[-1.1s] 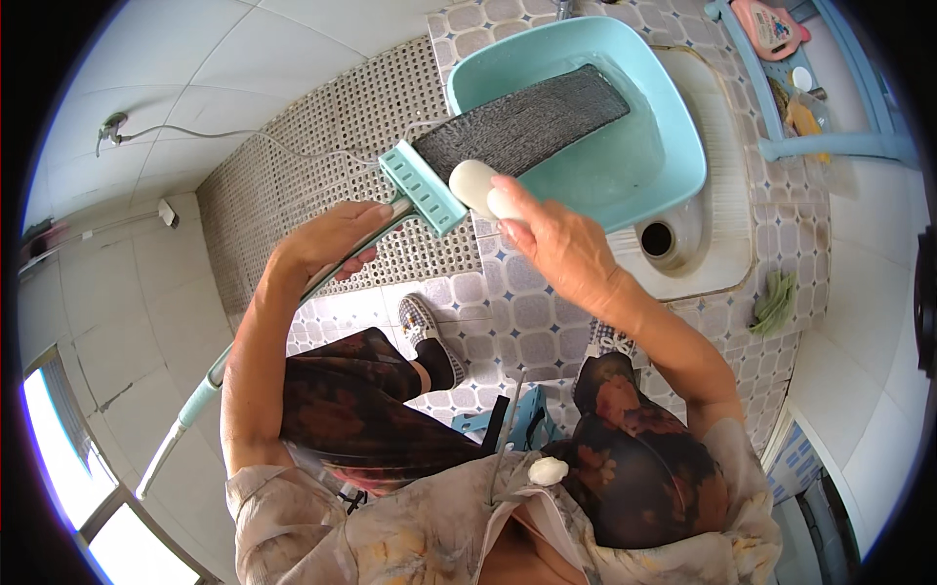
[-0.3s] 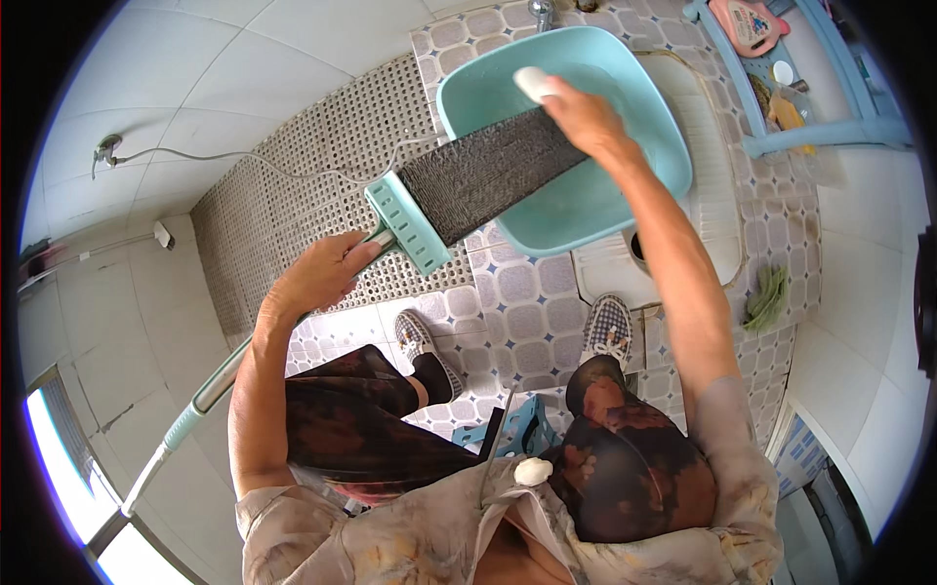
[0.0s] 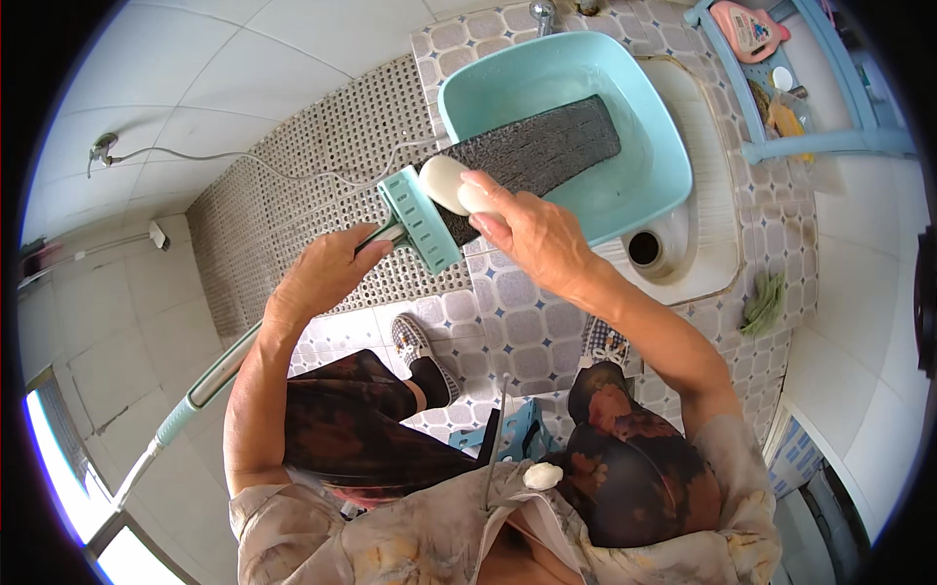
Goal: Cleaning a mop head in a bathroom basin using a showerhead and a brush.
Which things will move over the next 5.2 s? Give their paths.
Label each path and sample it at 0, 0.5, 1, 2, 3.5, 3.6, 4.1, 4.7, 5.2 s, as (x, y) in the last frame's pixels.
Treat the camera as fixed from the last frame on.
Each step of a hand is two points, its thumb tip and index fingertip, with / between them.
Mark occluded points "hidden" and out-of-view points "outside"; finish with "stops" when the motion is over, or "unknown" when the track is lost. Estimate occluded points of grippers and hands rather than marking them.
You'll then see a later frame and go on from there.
teal flat mop: (419, 219) (392, 228) (381, 212) (370, 206) (371, 207) (368, 211) (373, 218) stops
white scrub brush: (452, 187) (593, 109) (468, 161) (626, 142) (587, 114) (527, 116) (520, 147) (595, 145) (610, 137)
left hand: (386, 246)/(375, 245) (355, 256)/(351, 265) (346, 238)/(333, 264) (317, 245)/(310, 203) (298, 249)/(311, 207) (300, 252)/(312, 212) (305, 250)/(319, 213) stops
right hand: (481, 225)/(475, 176) (599, 127)/(608, 110) (481, 199)/(482, 155) (628, 159)/(639, 141) (598, 133)/(601, 117) (548, 139)/(548, 122) (538, 166)/(532, 144) (606, 152)/(605, 140) (622, 153)/(626, 137)

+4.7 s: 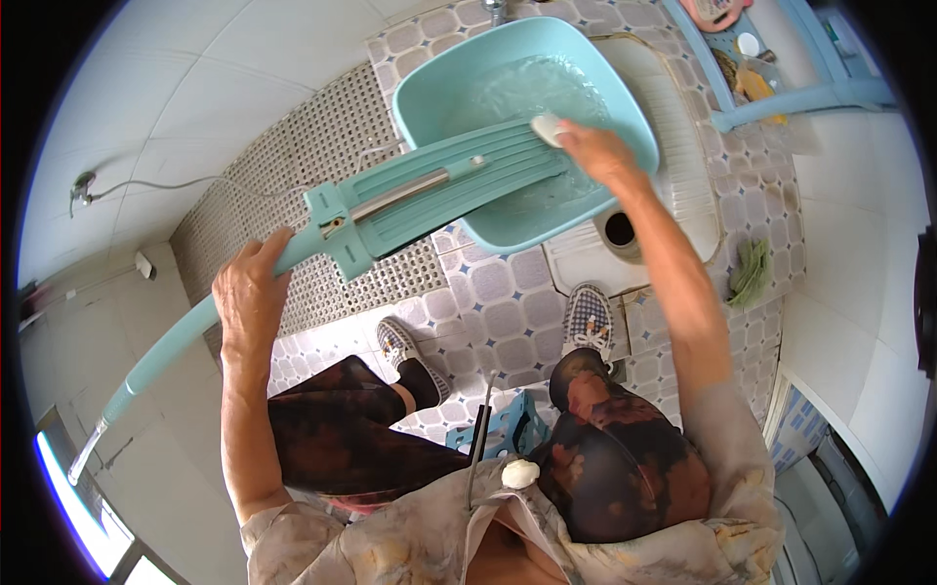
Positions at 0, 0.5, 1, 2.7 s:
teal flat mop: (338, 227) (335, 226) (318, 231) (275, 263)
white scrub brush: (550, 130) (564, 120) (569, 109) (548, 102)
left hand: (279, 268)/(284, 234) (277, 269)/(282, 232) (262, 275)/(266, 240) (222, 318)/(221, 275)
right hand: (561, 136)/(560, 124) (577, 135)/(580, 118) (581, 121)/(587, 108) (556, 117)/(562, 98)

